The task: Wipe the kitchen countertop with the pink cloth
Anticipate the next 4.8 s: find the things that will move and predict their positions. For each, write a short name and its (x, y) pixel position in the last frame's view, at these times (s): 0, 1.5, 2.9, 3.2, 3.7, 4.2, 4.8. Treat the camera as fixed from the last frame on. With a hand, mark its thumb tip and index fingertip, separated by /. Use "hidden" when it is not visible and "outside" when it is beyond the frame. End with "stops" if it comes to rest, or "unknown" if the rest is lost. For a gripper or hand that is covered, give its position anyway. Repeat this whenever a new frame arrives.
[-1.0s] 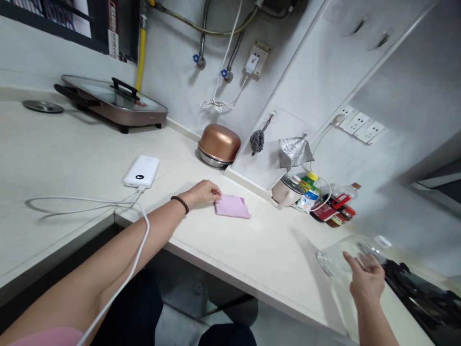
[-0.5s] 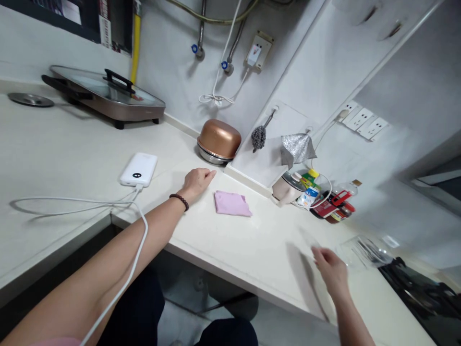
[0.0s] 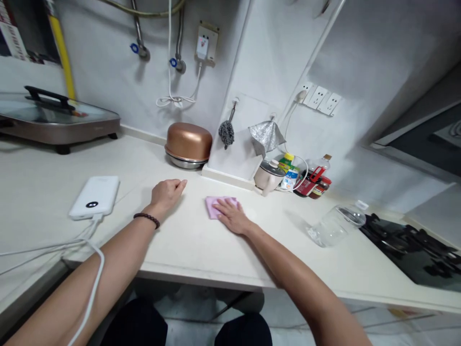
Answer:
pink cloth: (219, 207) (261, 267) (192, 245) (238, 234) (232, 215) (225, 190) (212, 215)
left hand: (186, 183)/(178, 196) (177, 174)/(175, 189) (169, 169)/(170, 185) (174, 173)/(173, 189) (180, 177)/(179, 191) stops
right hand: (218, 216)/(213, 206) (268, 289)/(256, 267) (200, 261)/(186, 249) (240, 245)/(232, 234) (222, 218)/(219, 204) (216, 187)/(215, 186) (208, 218)/(202, 211)

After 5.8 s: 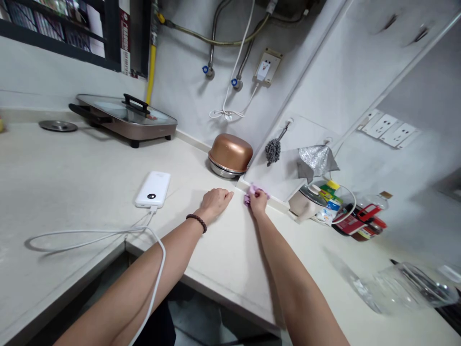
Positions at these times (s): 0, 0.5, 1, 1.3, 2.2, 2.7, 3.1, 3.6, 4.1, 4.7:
pink cloth: (253, 196) (256, 193) (279, 203) (254, 192) (279, 173) (286, 159) (265, 182) (303, 178) (283, 194) (254, 173)
right hand: (247, 190)/(248, 187) (256, 196)/(253, 189) (276, 204)/(278, 199) (257, 191)/(257, 190) (267, 188)/(266, 176) (265, 172)/(267, 160) (256, 197)/(254, 184) (287, 188)/(299, 176) (264, 206)/(268, 194) (243, 184)/(245, 173)

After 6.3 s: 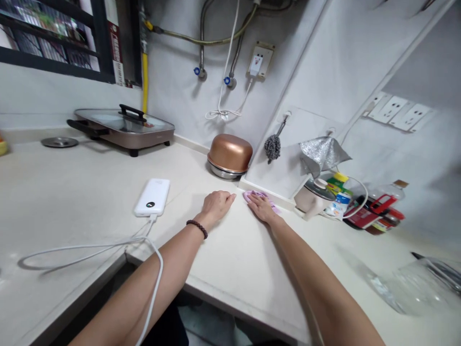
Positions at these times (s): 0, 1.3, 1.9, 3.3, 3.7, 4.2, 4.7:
pink cloth: (259, 201) (330, 251) (246, 210) (340, 274) (265, 237) (230, 231) (294, 263)
left hand: (234, 195)/(229, 206) (225, 193)/(221, 189) (226, 194)/(222, 188) (225, 196)/(221, 202) (226, 197)/(221, 206) stops
right hand: (249, 201)/(244, 197) (316, 243)/(314, 234) (230, 205)/(233, 198) (322, 258)/(321, 246) (250, 238)/(250, 224) (209, 233)/(211, 217) (278, 262)/(275, 244)

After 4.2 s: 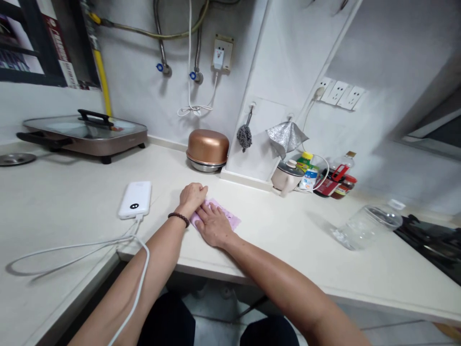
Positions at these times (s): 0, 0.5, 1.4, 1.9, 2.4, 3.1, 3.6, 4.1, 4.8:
pink cloth: (215, 216) (272, 232) (283, 244) (208, 241) (254, 248) (316, 257) (293, 213) (289, 211) (284, 245)
left hand: (207, 188)/(204, 197) (207, 190)/(203, 199) (208, 189)/(204, 199) (200, 184)/(198, 194) (203, 188)/(199, 197) (211, 191)/(207, 187) (211, 192)/(210, 198) (212, 191)/(207, 201) (213, 192)/(208, 203)
right hand: (196, 221)/(196, 208) (259, 233)/(256, 220) (273, 254)/(263, 238) (197, 262)/(183, 248) (248, 267)/(235, 249) (307, 264)/(297, 244) (283, 210)/(280, 203) (280, 209)/(277, 202) (279, 258)/(267, 240)

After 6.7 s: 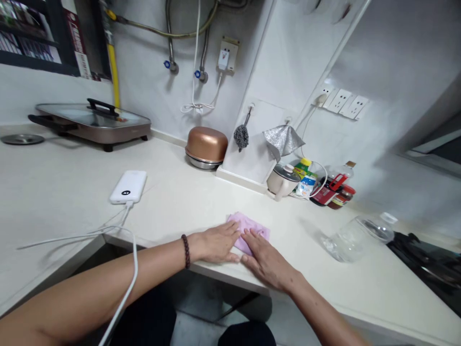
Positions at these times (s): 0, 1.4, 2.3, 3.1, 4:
pink cloth: (248, 233) (234, 202) (215, 215) (217, 183) (191, 213)
left hand: (241, 263)/(242, 235) (233, 220)/(228, 208) (204, 226)/(205, 228) (202, 189)/(208, 190) (179, 229)/(185, 227)
right hand: (243, 259)/(241, 234) (231, 210)/(229, 200) (211, 229)/(208, 214) (210, 188)/(211, 181) (185, 230)/(183, 212)

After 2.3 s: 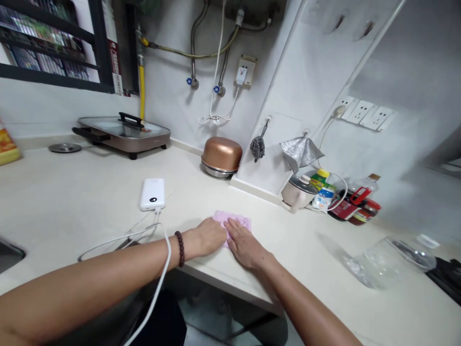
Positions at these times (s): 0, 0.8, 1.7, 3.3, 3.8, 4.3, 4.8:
pink cloth: (232, 225) (232, 192) (209, 222) (192, 218) (186, 209) (181, 199) (213, 227)
left hand: (222, 236)/(222, 239) (218, 198)/(223, 199) (198, 238)/(203, 236) (195, 191)/(198, 180) (214, 177)/(213, 174) (197, 167)/(197, 179) (196, 170)/(198, 181)
right hand: (228, 240)/(225, 223) (225, 197)/(225, 190) (204, 239)/(201, 221) (188, 230)/(179, 218) unknown

